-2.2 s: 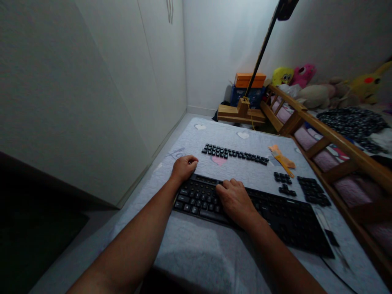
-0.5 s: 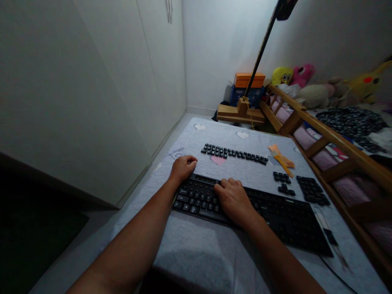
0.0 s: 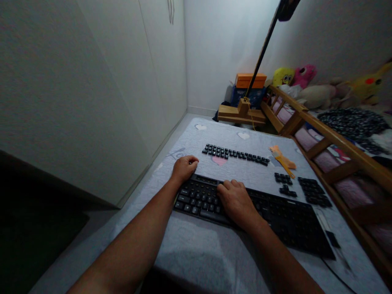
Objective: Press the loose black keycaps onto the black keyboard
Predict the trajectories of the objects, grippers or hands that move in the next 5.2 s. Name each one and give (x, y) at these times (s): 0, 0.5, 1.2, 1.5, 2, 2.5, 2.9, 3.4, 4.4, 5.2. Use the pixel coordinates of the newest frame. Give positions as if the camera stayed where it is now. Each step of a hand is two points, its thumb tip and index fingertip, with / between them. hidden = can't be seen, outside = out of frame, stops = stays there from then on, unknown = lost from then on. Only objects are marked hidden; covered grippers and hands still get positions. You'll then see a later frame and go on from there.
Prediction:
black keycap: (227, 157) (227, 157) (227, 157) (227, 157) (226, 157) (226, 157) (226, 157) (225, 163) (215, 192) hidden
right hand: (219, 193)/(219, 195) (221, 193)/(219, 195) (231, 170)/(228, 169) (229, 161)/(227, 158) (228, 160)/(226, 155) (227, 160)/(226, 157) (228, 159)/(226, 156) (228, 165)/(226, 163) (219, 197)/(213, 194) (217, 193)/(215, 195)

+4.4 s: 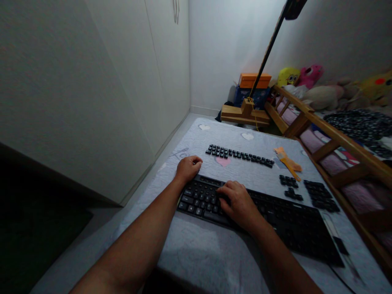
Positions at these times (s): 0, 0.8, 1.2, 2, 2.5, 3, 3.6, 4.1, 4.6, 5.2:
right hand: (223, 199)/(216, 195) (221, 194)/(218, 196) stops

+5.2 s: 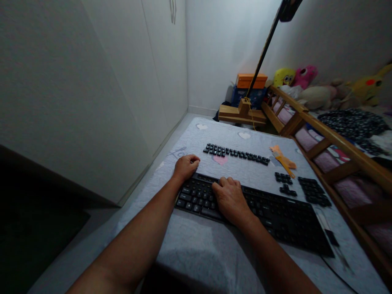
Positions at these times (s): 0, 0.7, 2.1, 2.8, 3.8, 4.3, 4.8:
right hand: (216, 191)/(214, 193) (216, 190)/(216, 192) (214, 193)/(215, 193) (214, 193)/(214, 194) (224, 177)/(222, 179) (221, 172)/(218, 173) (226, 159)/(223, 155)

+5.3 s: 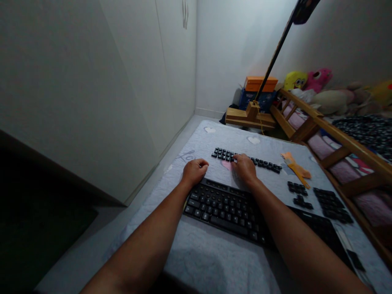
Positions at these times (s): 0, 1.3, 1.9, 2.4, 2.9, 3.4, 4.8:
black keycap: (233, 160) (228, 194) (223, 198) hidden hidden hidden hidden
right hand: (234, 163)/(232, 159) (230, 198)/(227, 195) (224, 201)/(220, 200) (225, 201)/(221, 199) (222, 200)/(220, 202) (222, 200)/(218, 199) (221, 197)/(218, 198)

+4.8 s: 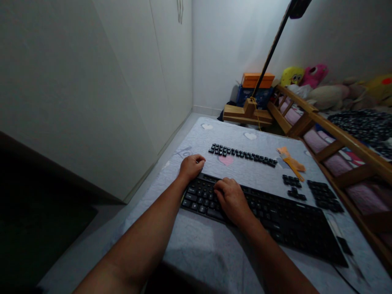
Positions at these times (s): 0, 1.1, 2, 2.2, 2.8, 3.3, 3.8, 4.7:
right hand: (217, 190)/(214, 192) (215, 189)/(214, 191) (215, 187)/(213, 191) (215, 187)/(214, 190) (215, 187)/(214, 190) (215, 190)/(215, 190) (217, 190)/(216, 192) (231, 171)/(229, 173)

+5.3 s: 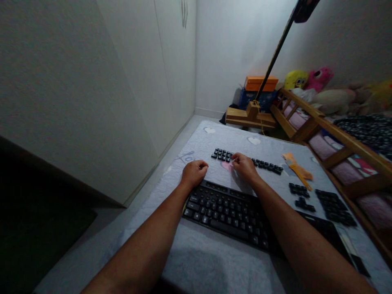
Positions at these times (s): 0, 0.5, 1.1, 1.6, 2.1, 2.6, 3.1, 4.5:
black keycap: (228, 160) (227, 160) (229, 164) (229, 168) (227, 186) (217, 200) hidden hidden
right hand: (235, 163)/(231, 160) (230, 162)/(228, 158) (230, 167)/(229, 164) (230, 171)/(227, 167) (227, 189)/(226, 185) (218, 202)/(216, 201) stops

